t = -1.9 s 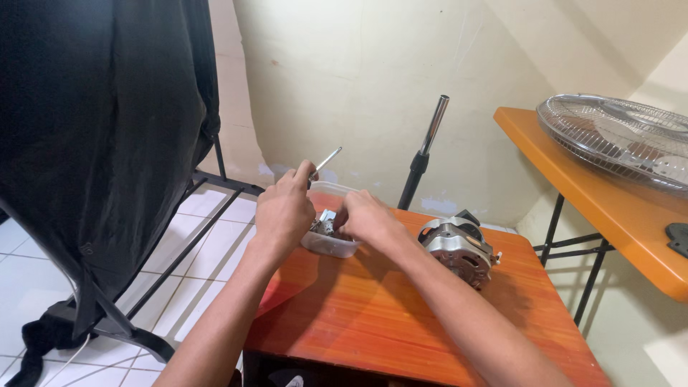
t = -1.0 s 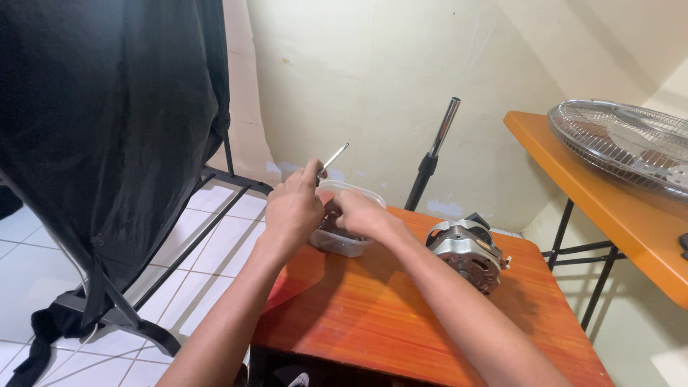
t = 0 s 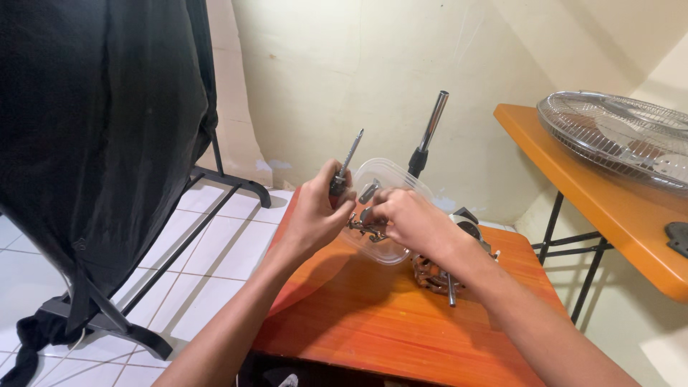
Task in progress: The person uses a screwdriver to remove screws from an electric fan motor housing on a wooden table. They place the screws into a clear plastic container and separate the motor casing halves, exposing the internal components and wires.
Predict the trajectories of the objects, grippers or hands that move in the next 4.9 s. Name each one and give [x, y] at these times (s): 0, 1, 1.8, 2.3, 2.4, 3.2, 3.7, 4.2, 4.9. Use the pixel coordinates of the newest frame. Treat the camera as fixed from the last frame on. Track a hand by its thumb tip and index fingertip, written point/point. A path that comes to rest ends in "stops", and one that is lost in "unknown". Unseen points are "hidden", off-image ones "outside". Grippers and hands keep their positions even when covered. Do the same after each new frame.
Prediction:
red and black screwdriver: [339, 181] [336, 181] [317, 177] [409, 196] [412, 199] [416, 213] [403, 214] [399, 226] [410, 225]
clear plastic container: [385, 211] [380, 211] [356, 219] [341, 218] stops
small metal screw: hidden hidden [401, 200] [446, 193] [448, 195] [439, 205] [434, 211] hidden hidden
left hand: [351, 194]/[343, 184] [351, 194]/[340, 182] [330, 193]/[316, 181] [444, 203]/[433, 187] [441, 206]/[429, 196] [435, 211]/[428, 204] [440, 216]/[437, 219] [423, 244]/[413, 235] [437, 235]/[424, 217]
right hand: [386, 226]/[366, 219] [375, 233]/[368, 229] [410, 202]/[400, 198] [451, 197]/[436, 192] [451, 201]/[436, 195] [449, 208]/[443, 207] [450, 215]/[442, 204] [451, 216]/[444, 208] [443, 217]/[438, 209]

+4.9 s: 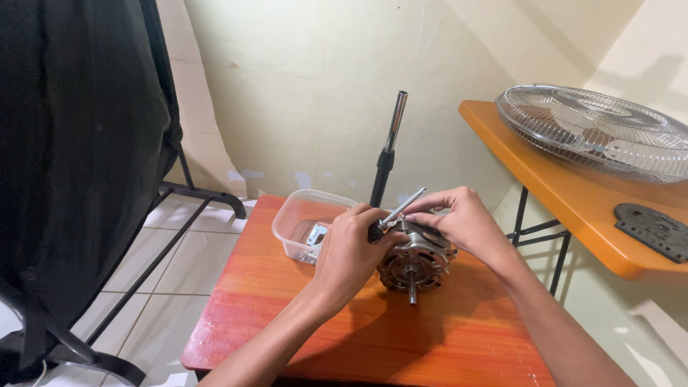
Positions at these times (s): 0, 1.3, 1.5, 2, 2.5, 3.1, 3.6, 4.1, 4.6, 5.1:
red and black screwdriver: [378, 227] [387, 225] [385, 225] [383, 222] [382, 222] [385, 210] [383, 208] [385, 214] [369, 228] [373, 228]
left hand: [405, 235]/[392, 218] [405, 233]/[399, 217] [405, 234]/[402, 218] [403, 232]/[386, 210] [403, 228]/[388, 212] [402, 224]/[401, 216] [402, 224]/[400, 213] [400, 230]/[394, 205] [368, 239]/[373, 218] [371, 240]/[377, 223]
right hand: [413, 216]/[408, 209] [412, 209]/[402, 203] [414, 208]/[407, 204] [410, 218]/[396, 214] [413, 258]/[403, 207] [406, 250]/[414, 201] [402, 249]/[414, 215] [413, 244]/[421, 215] [417, 234]/[434, 211] [417, 233]/[435, 211]

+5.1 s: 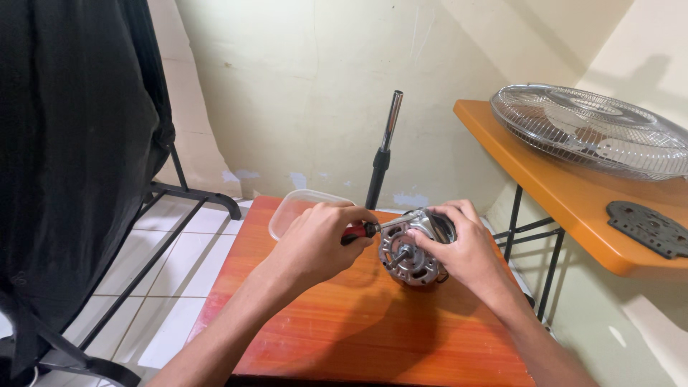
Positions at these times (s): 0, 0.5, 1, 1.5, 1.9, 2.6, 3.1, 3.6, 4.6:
left hand: [367, 241]/[373, 224] [369, 241]/[373, 227] [362, 246]/[370, 228] [372, 246]/[371, 230] [366, 251]/[366, 224] [370, 245]/[359, 227] [373, 238]/[357, 229] [361, 242]/[346, 224] [355, 239]/[343, 231]
right hand: [413, 233]/[431, 211] [411, 233]/[429, 211] [408, 233]/[427, 211] [402, 233]/[422, 210] stops

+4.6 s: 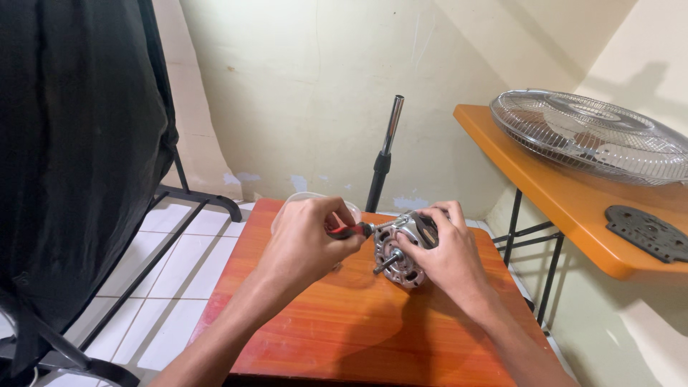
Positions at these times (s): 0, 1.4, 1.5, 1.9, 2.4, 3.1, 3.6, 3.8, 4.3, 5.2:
left hand: [356, 239]/[345, 232] [366, 245]/[365, 227] [361, 246]/[362, 226] [351, 247]/[365, 232] [359, 251]/[372, 238] [373, 247]/[369, 237] [374, 243]/[366, 224] [363, 250]/[364, 239] [364, 247]/[377, 229] [374, 224]/[358, 217]

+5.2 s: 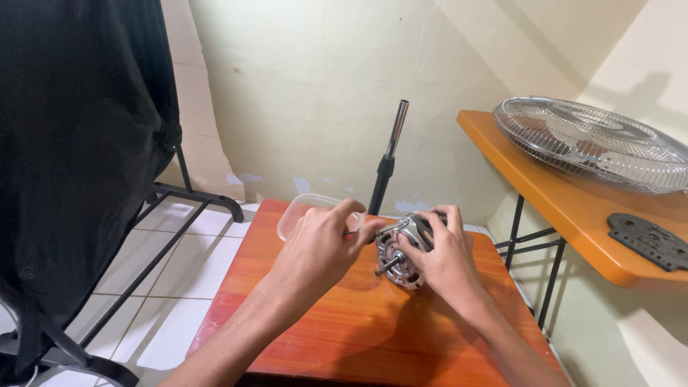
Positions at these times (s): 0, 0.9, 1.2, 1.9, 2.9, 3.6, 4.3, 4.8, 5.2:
left hand: [376, 227]/[360, 220] [373, 248]/[369, 228] [360, 235]/[361, 238] [364, 249]/[378, 236] [371, 239]/[365, 230] [362, 234]/[362, 236] [369, 239]/[368, 229] [367, 227]/[367, 222] [369, 247]/[369, 237]
right hand: [400, 239]/[418, 217] [399, 238]/[418, 218] [400, 238]/[416, 217] [399, 240]/[414, 214] [399, 240]/[408, 205] [400, 239]/[404, 222] [399, 237]/[408, 214] [399, 237]/[405, 221] [398, 239]/[407, 222]

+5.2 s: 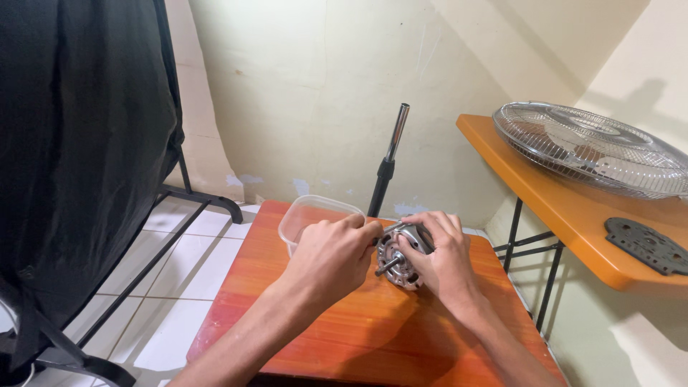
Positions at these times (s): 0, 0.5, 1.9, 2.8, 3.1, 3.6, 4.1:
red and black screwdriver: [374, 240] [365, 247] [375, 247] [372, 244] [374, 243] [365, 252] [375, 247]
left hand: [368, 248]/[368, 238] [359, 245]/[363, 246] [387, 252]/[403, 229] [370, 257]/[382, 235] [359, 269]/[385, 227] [370, 249]/[388, 237] [383, 254]/[394, 223]

